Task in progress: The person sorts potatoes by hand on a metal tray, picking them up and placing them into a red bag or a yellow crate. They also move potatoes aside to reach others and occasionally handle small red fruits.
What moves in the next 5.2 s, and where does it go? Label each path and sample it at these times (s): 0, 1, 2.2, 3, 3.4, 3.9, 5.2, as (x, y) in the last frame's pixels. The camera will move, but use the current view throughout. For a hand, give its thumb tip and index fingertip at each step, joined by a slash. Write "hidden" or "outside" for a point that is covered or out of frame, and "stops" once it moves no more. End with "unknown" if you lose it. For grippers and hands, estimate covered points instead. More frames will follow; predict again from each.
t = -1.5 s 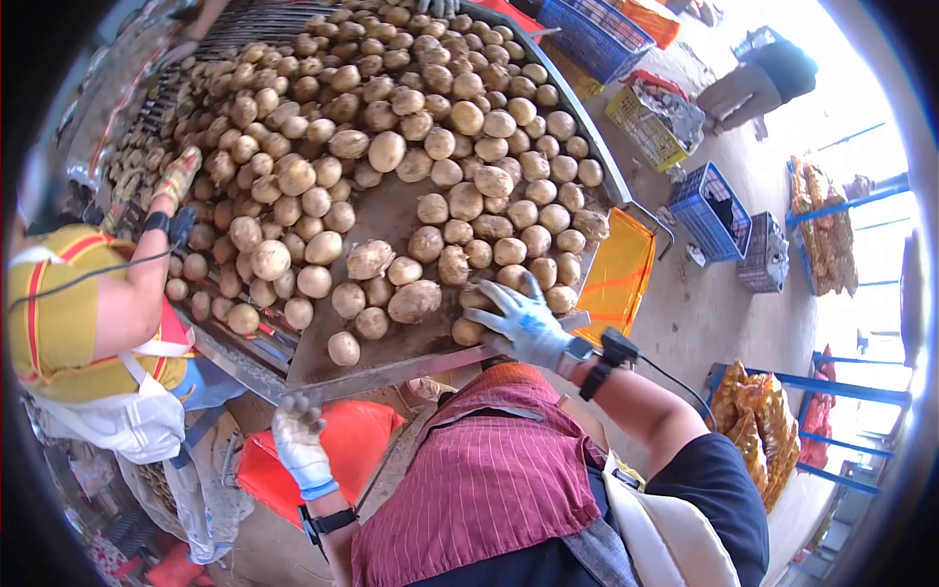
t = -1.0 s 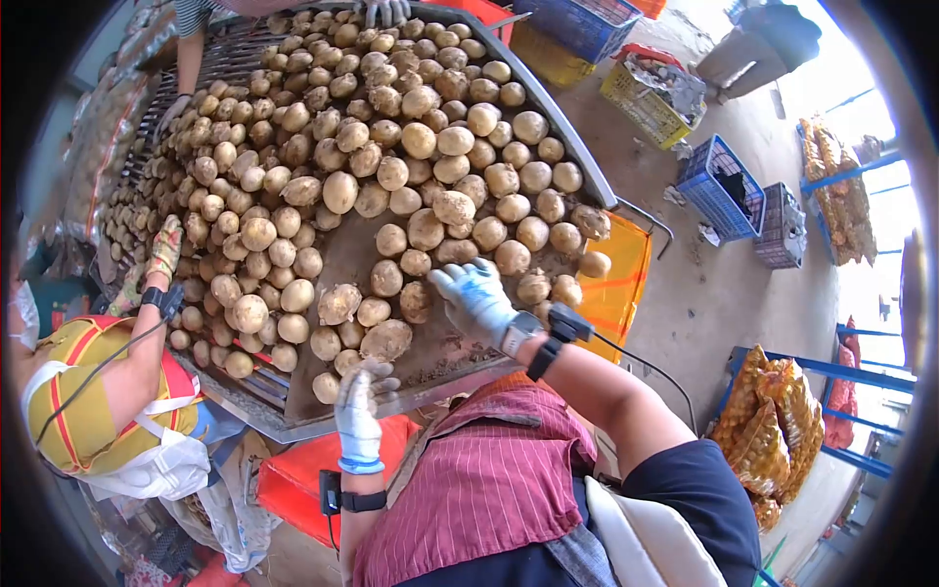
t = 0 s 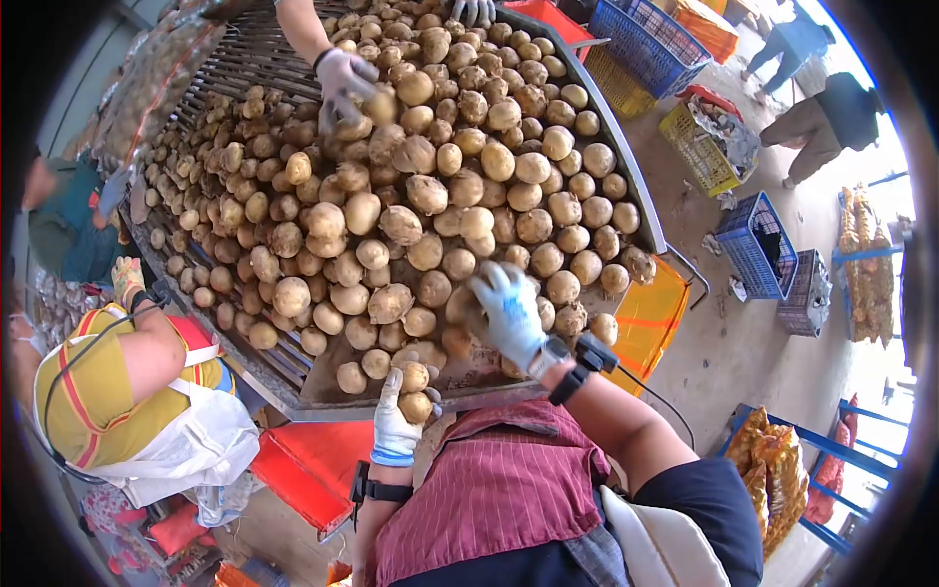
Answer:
handful of small potatoes: (415, 393) (393, 392) hidden hidden hidden hidden hidden
left hand: (390, 372)/(412, 357) (344, 382)/(384, 354) (222, 506)/(218, 492) (431, 383)/(423, 361) (412, 391)/(405, 373) (449, 371)/(427, 331) (386, 388)/(381, 363)
right hand: (474, 311)/(474, 282) (461, 249)/(473, 211) (480, 288)/(483, 262) (586, 211)/(597, 196) (544, 286)/(552, 243) (510, 342)/(506, 318) (427, 336)/(417, 311)

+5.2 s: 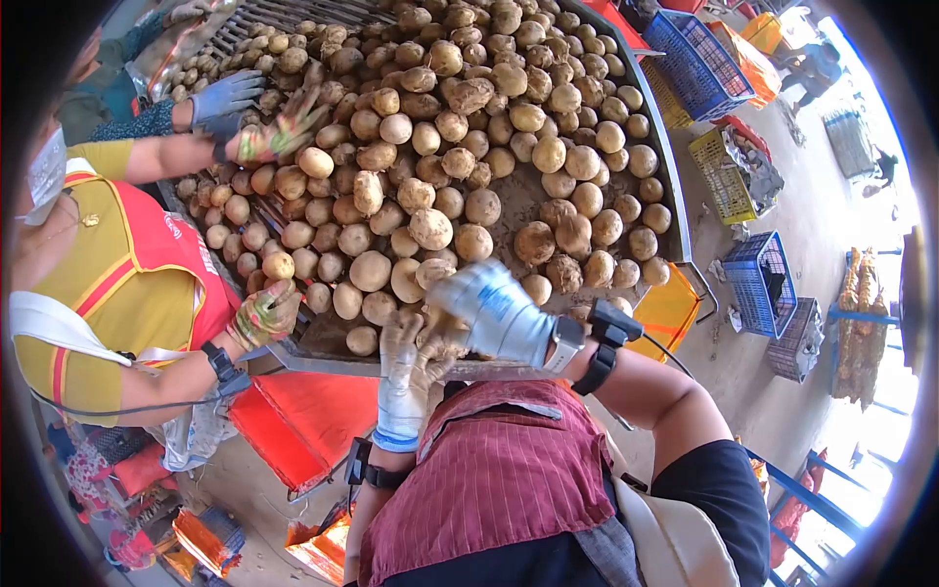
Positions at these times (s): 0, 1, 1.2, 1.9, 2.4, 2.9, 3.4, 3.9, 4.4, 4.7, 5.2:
handful of muddy potatoes: (437, 335) (377, 366) (366, 371) (311, 349) hidden hidden hidden hidden hidden hidden hidden
handful of small potatoes: hidden hidden hidden hidden (357, 342) (412, 330) (394, 327) (290, 451) (212, 489) hidden hidden
large rough potato: (440, 284) (440, 284) (440, 284) (440, 284) (508, 338) (504, 339) (500, 340) hidden hidden hidden hidden
left hand: (408, 346)/(402, 320) (302, 390)/(334, 373) (321, 363)/(356, 352) (304, 336)/(310, 327) (380, 328)/(362, 311) (418, 330)/(402, 317) (403, 344)/(387, 302) (271, 468)/(282, 432) (203, 497)/(203, 478) (183, 451)/(188, 433) (410, 343)/(398, 322)
right hand: (459, 298)/(452, 271) (456, 300)/(451, 263) (420, 317)/(408, 285) (376, 290)/(376, 251) (497, 285)/(505, 268) (343, 278)/(330, 257) (460, 284)/(459, 254) (359, 421)/(348, 378) (378, 391)/(369, 367) (383, 375)/(364, 349) (566, 344)/(573, 312)

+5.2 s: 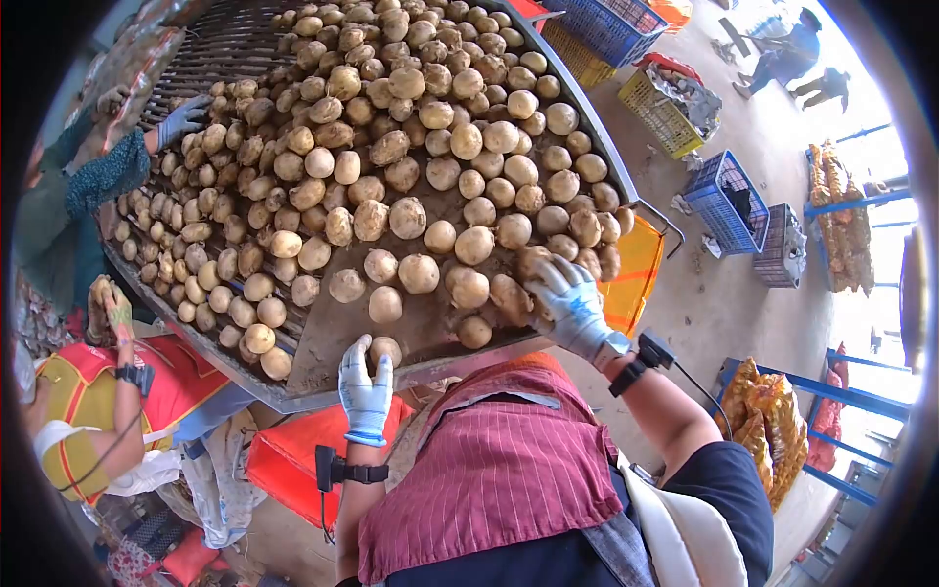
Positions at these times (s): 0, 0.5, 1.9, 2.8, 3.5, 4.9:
handful of small potatoes: (384, 352) (387, 348) (462, 282) (302, 485) hidden hidden
left hand: (383, 357)/(367, 340) (391, 343)/(372, 328) (471, 294)/(455, 261) (272, 493)/(284, 468) (398, 324)/(364, 302) (384, 339)/(357, 321)
right hand: (534, 314)/(529, 280) (442, 276)/(439, 229) (485, 277)/(473, 238) (420, 201)/(414, 169) (447, 295)/(427, 273) (461, 165)/(471, 141)

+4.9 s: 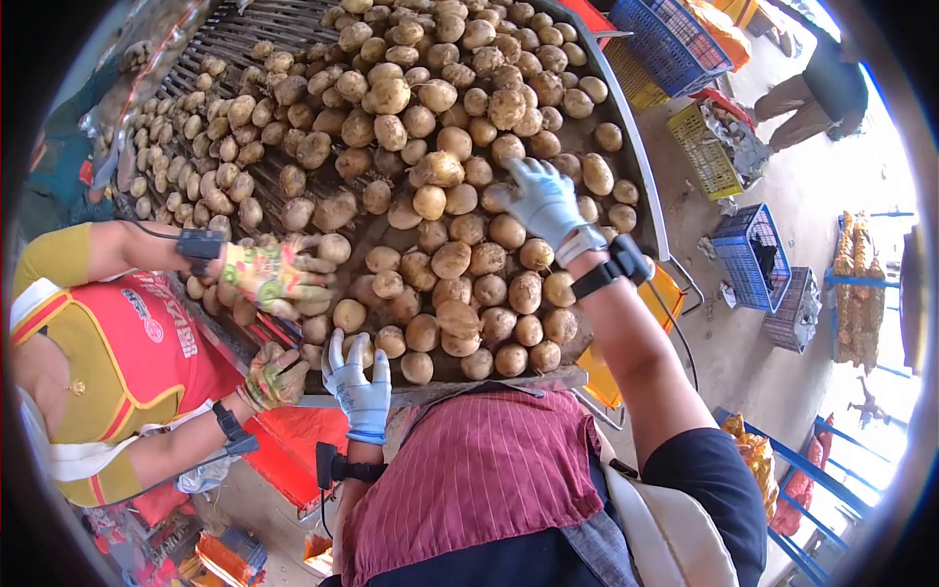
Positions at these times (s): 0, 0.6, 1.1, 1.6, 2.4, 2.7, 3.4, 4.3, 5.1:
small round potato: hidden hidden (403, 353) (419, 351) (276, 476) hidden hidden hidden hidden
handful of small potatoes: hidden hidden hidden hidden hidden hidden hidden (392, 296) (379, 430)
left hand: (388, 357)/(364, 335) (401, 304)/(400, 270) (376, 338)/(393, 317) (383, 334)/(420, 325) (257, 487)/(263, 478) (294, 417)/(280, 412) (340, 281)/(319, 262) (394, 312)/(379, 284) (355, 406)/(369, 383)
right hand: (497, 196)/(513, 169) (479, 334)/(461, 310) (422, 232)/(410, 198) (482, 307)/(481, 293) (449, 332)/(430, 312) (378, 332)/(343, 329) (558, 316)/(562, 293) (447, 289)/(450, 276) (492, 322)/(487, 291)

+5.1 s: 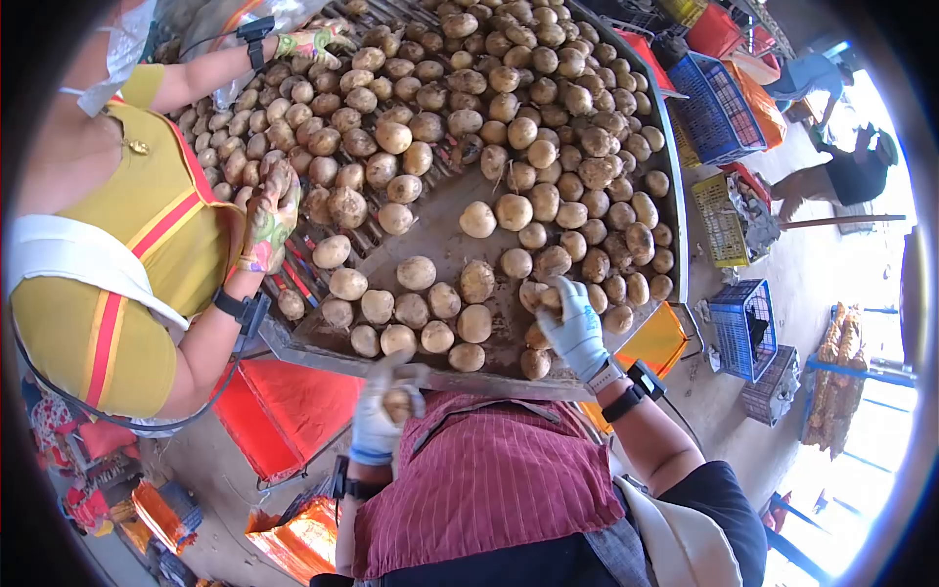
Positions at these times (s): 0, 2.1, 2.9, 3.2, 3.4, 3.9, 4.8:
left hand: (380, 372)/(396, 352) (359, 373)/(382, 359) (154, 473)/(153, 459) (259, 407)/(269, 413) (354, 360)/(373, 373) (420, 298)/(430, 294) (394, 294)/(421, 298)
right hand: (533, 317)/(536, 287) (544, 264)/(531, 259) (331, 414)/(328, 397) (519, 317)/(530, 322) (556, 234)/(564, 227) (495, 223)/(500, 207) (544, 208)/(585, 180)

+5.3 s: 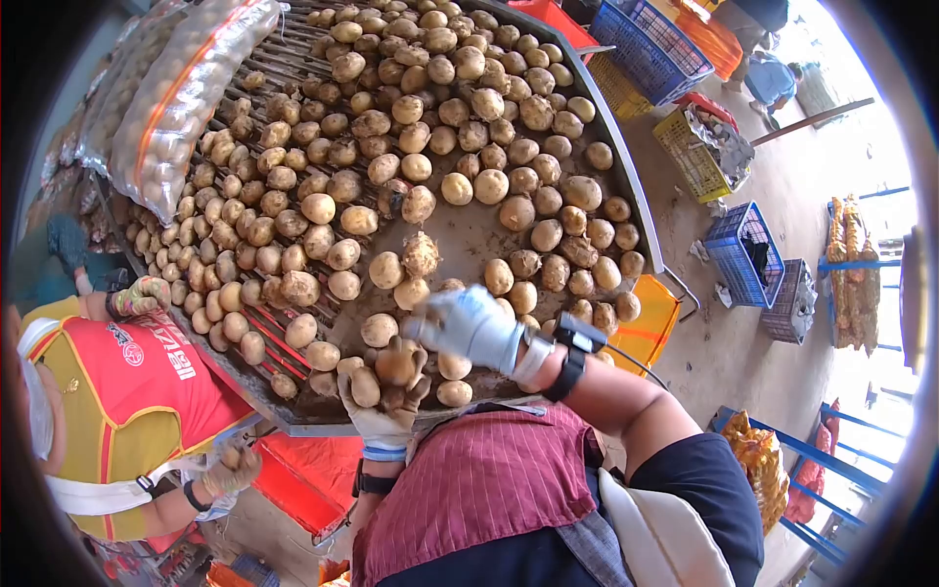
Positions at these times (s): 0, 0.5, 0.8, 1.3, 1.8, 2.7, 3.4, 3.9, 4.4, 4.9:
handful of small potatoes: (381, 377) (382, 409) (346, 448) hidden hidden hidden hidden hidden hidden hidden
handful of small potatoes: hidden hidden hidden hidden (400, 411) (402, 413) (403, 396) (369, 417) (299, 514) (363, 489)
left hand: (338, 370)/(374, 346) (364, 406)/(363, 388) (355, 450)/(328, 432) (276, 501)/(289, 494) (358, 399)/(386, 384) (369, 402)/(391, 400) (370, 387)/(397, 355) (337, 419)/(355, 380) (277, 526)/(278, 495) (348, 508)/(346, 482)
right hand: (418, 320)/(434, 306) (465, 243)/(466, 216) (514, 181)/(521, 168) (496, 280)/(495, 268) (419, 371)/(403, 337) (484, 191)/(485, 178) (488, 160)/(482, 140) (510, 224)/(491, 192) (418, 313)/(412, 295) (340, 496)/(312, 475)

